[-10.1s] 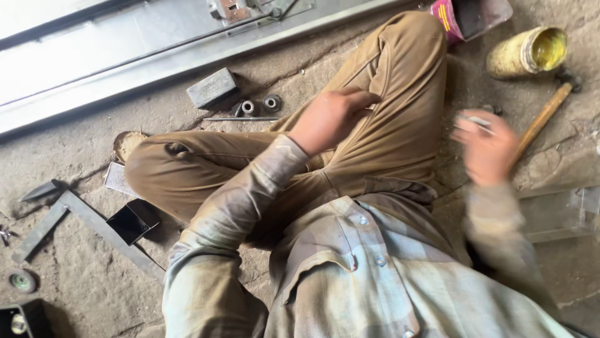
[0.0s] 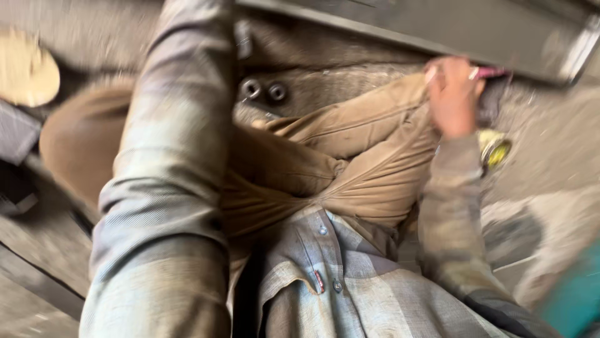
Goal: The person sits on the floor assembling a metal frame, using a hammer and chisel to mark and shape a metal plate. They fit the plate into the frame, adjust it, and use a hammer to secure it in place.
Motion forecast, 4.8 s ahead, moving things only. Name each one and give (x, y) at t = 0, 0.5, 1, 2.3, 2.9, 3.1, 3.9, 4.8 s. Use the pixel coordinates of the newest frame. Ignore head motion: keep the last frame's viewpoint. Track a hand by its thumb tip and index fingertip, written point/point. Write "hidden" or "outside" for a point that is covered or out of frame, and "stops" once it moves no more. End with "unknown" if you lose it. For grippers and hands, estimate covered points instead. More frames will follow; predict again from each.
round dish of tan paste: (22, 69) (22, 69) (22, 69) outside (146, 164) (148, 157) (8, 36) (45, 37)
right hand: (433, 74)/(434, 70) (391, 156)/(401, 143) (404, 145)/(406, 137) (196, 158)/(155, 146) (176, 170)/(143, 171) (188, 163)/(148, 165) outside unknown

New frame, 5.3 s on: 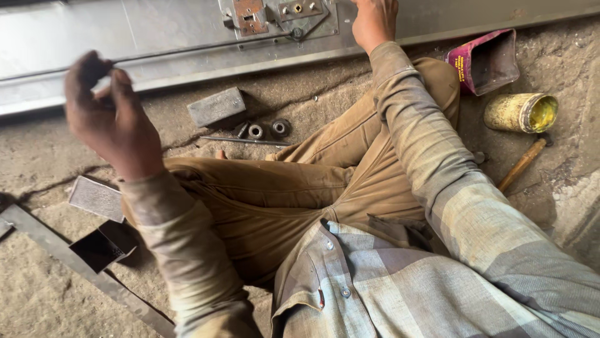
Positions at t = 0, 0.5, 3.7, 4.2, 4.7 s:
left hand: (112, 68)/(96, 47) (314, 96)/(319, 69) unknown

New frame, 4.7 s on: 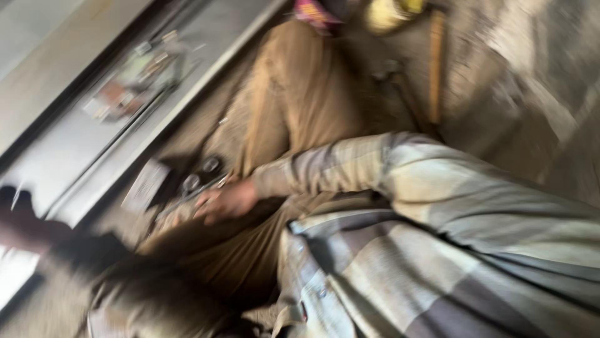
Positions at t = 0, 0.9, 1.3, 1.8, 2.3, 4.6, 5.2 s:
folded sheet-metal cover plate: (487, 117) (490, 103) (410, 104) (112, 106) (122, 66) (130, 82) (128, 71)
left hand: (10, 156)/outside (80, 126)/(73, 122) (83, 115)/(87, 104) (41, 148)/(46, 137) (49, 130)/(58, 123) (72, 126)/(81, 122) (65, 134)/(83, 139)
right hand: (209, 227)/(189, 224) (470, 101)/(484, 89) (419, 70)/(440, 51) (195, 104)/(168, 66) (194, 73)/(193, 56) (199, 75)/(203, 64) (189, 72)/(190, 71)

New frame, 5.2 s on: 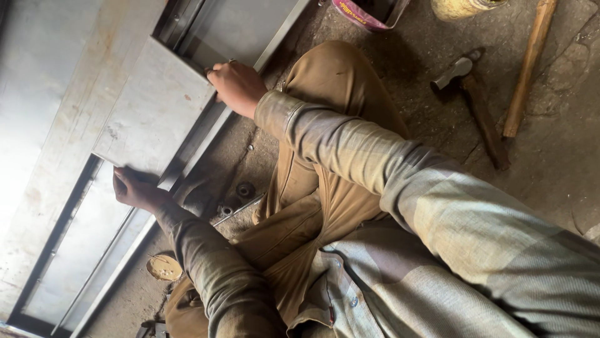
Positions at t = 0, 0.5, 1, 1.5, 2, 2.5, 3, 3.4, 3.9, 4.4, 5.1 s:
folded sheet-metal cover plate: (153, 111) (153, 111) (132, 120) (289, 155) (333, 195) (325, 195) (316, 195) (323, 197) (322, 197) (271, 261) (273, 249)
left hand: (115, 167)/(131, 168) (113, 170)/(123, 168) (95, 186)/(98, 178) (202, 161)/(198, 143) (361, 212)/(342, 154) (365, 206)/(324, 178) (370, 204)/(330, 180) (372, 209)/(330, 184) (326, 237)/(277, 201) (299, 271)/(253, 265) (325, 257)/(270, 244)
right hand: (215, 83)/(217, 78) (213, 86)/(214, 80) (194, 123)/(184, 75) (359, 175)/(335, 136) (364, 209)/(335, 184) (362, 210)/(342, 180) (368, 194)/(336, 179) (352, 179)/(335, 186) (360, 167)/(337, 146) (299, 251)/(279, 221) (301, 246)/(280, 225)

